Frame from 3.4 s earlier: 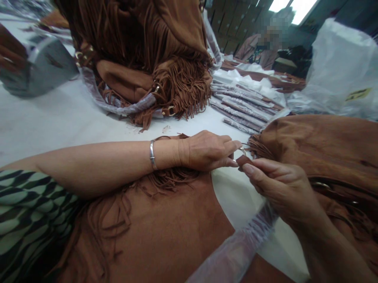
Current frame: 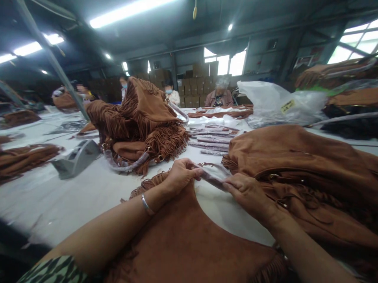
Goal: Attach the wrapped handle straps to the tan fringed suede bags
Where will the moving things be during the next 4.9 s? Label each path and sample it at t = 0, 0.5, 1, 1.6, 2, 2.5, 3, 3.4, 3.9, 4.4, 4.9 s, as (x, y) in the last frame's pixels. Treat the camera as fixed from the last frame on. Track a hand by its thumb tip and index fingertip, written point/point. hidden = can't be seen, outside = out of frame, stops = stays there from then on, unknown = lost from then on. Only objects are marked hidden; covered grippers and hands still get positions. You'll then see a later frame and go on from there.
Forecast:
tan fringed suede bag: (180, 240) (177, 238) (187, 259) (192, 256) outside outside outside (178, 254) (173, 262) (172, 266) (171, 266)
plastic-wrapped handle strap: (215, 179) (218, 173) (239, 192) (244, 207) (259, 208) (273, 200) (278, 202) (244, 192) (239, 198) (239, 189) (238, 191)
left hand: (208, 170)/(198, 170) (191, 155)/(192, 167) (212, 174)/(207, 183) (250, 190)/(237, 194) (260, 179)/(246, 180) outside/(272, 261) (280, 240)/(261, 198) (236, 217)/(237, 203) (236, 209)/(236, 205) (237, 209)/(238, 212) (230, 187)/(237, 216)
right hand: (225, 182)/(221, 188) (239, 174)/(233, 175) (237, 174)/(230, 165) (248, 176)/(238, 178) (244, 190)/(236, 187) (283, 172)/(278, 180) (288, 180)/(285, 189) (256, 185)/(258, 195) (239, 180)/(242, 193) (227, 194)/(231, 198) (229, 198)/(231, 202)

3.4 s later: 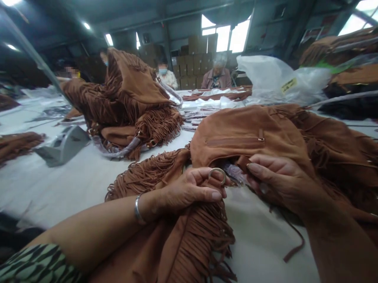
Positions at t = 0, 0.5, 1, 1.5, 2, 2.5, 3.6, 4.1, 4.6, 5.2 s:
tan fringed suede bag: (165, 232) (160, 239) (160, 242) (160, 242) (159, 241) (157, 245) (157, 246) (160, 248) (158, 243) (159, 244)
plastic-wrapped handle strap: (235, 172) (229, 178) (230, 170) (228, 171) (231, 170) (229, 169) (232, 168) (230, 172) (232, 174) (235, 172)
left hand: (224, 196)/(227, 183) (225, 189)/(226, 185) (226, 188)/(228, 192) (221, 168)/(227, 195) (218, 174)/(223, 186) (210, 168)/(221, 187) (211, 177)/(223, 186) (217, 170)/(223, 189) (214, 170)/(224, 193) (212, 168)/(223, 194)
right hand: (247, 164)/(248, 175) (230, 161)/(233, 174) (218, 175)/(221, 178) (219, 178)/(221, 182) (225, 178)/(227, 178) (215, 177)/(220, 176) (220, 176)/(223, 176) (215, 183)/(221, 181) (215, 183)/(222, 182) (216, 182)/(222, 179)

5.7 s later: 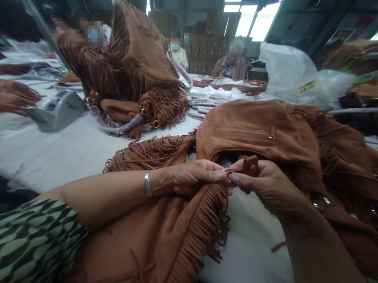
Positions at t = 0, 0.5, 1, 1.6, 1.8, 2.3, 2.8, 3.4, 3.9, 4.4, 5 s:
tan fringed suede bag: (159, 224) (160, 225) (159, 227) (160, 226) (159, 226) (160, 224) (158, 219) (159, 226) (156, 230) (153, 234) (150, 233)
plastic-wrapped handle strap: (248, 165) (236, 169) (235, 170) (233, 167) (233, 168) (232, 169) (227, 165) (226, 167) (226, 168) (230, 171) (232, 171)
left hand: (227, 173)/(232, 183) (225, 167)/(236, 180) (231, 163)/(234, 190) (229, 160)/(239, 190) (227, 159)/(234, 187) (224, 161)/(236, 187) (221, 165)/(227, 186) (219, 177)/(223, 187) (222, 183)/(226, 195) (226, 196)/(233, 209) (225, 187)/(228, 205)
right hand: (228, 176)/(231, 172) (246, 154)/(244, 175) (242, 161)/(239, 174) (237, 160)/(237, 180) (239, 157)/(236, 174) (238, 158)/(236, 176) (235, 159)/(235, 177) (234, 164)/(240, 186) (232, 173)/(243, 194) (234, 189)/(234, 202) (231, 200)/(233, 211)

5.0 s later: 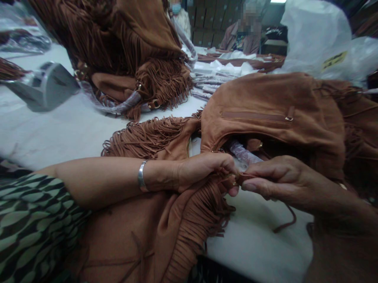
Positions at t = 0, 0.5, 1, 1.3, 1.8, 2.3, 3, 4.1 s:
tan fringed suede bag: (154, 216) (154, 215) (160, 217) (148, 221) (151, 216) (142, 202) (137, 238) (120, 183)
plastic-wrapped handle strap: (243, 154) (248, 154) (253, 154) (240, 155) (245, 155) (245, 156) (244, 156) outside
left hand: (234, 171)/(238, 190) (248, 173)/(242, 191) (247, 181)/(243, 187) (245, 170)/(242, 182) (250, 167)/(248, 189) (237, 137)/(242, 176) (250, 181)/(243, 213) (152, 254)/(167, 233)

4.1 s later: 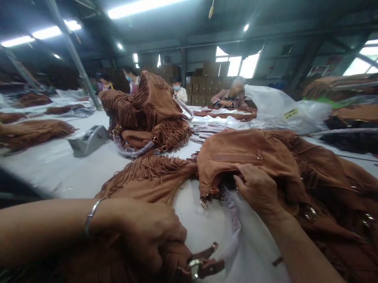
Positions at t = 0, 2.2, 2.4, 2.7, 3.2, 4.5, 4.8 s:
tan fringed suede bag: (145, 200) (141, 101) (140, 102) (135, 99) stops
tan fringed suede bag: (248, 157) hidden hidden hidden (239, 162) (209, 183) (203, 185)
left hand: (158, 272)/(171, 254) (161, 114)/(164, 110) (157, 109)/(160, 105) (154, 111)/(156, 106) (184, 124)/(183, 118) (194, 177)/(204, 173) (206, 158)/(201, 157)

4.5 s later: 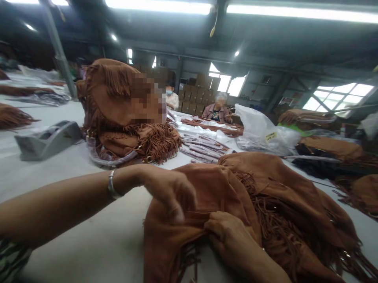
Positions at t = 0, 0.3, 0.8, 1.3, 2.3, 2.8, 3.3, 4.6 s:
tan fringed suede bag: (198, 208) (192, 212) (171, 208) (161, 205) (113, 233) (113, 233) (150, 224) (151, 220)
plastic-wrapped handle strap: hidden hidden (201, 162) (201, 143) (237, 201) (235, 274) outside (232, 243)
left hand: (186, 212)/(196, 203) (198, 179)/(192, 175) (149, 182)/(146, 184) (141, 170)/(140, 166) (261, 139)/(248, 171) (247, 193)/(246, 207) (273, 221)/(263, 213) (220, 193)/(218, 187)
right hand: (214, 232)/(212, 242) (241, 200)/(238, 198) (202, 162)/(204, 162) (199, 145)/(198, 147) (227, 219)/(220, 236) (290, 203)/(266, 203) (217, 191)/(217, 197) (226, 176)/(227, 181)

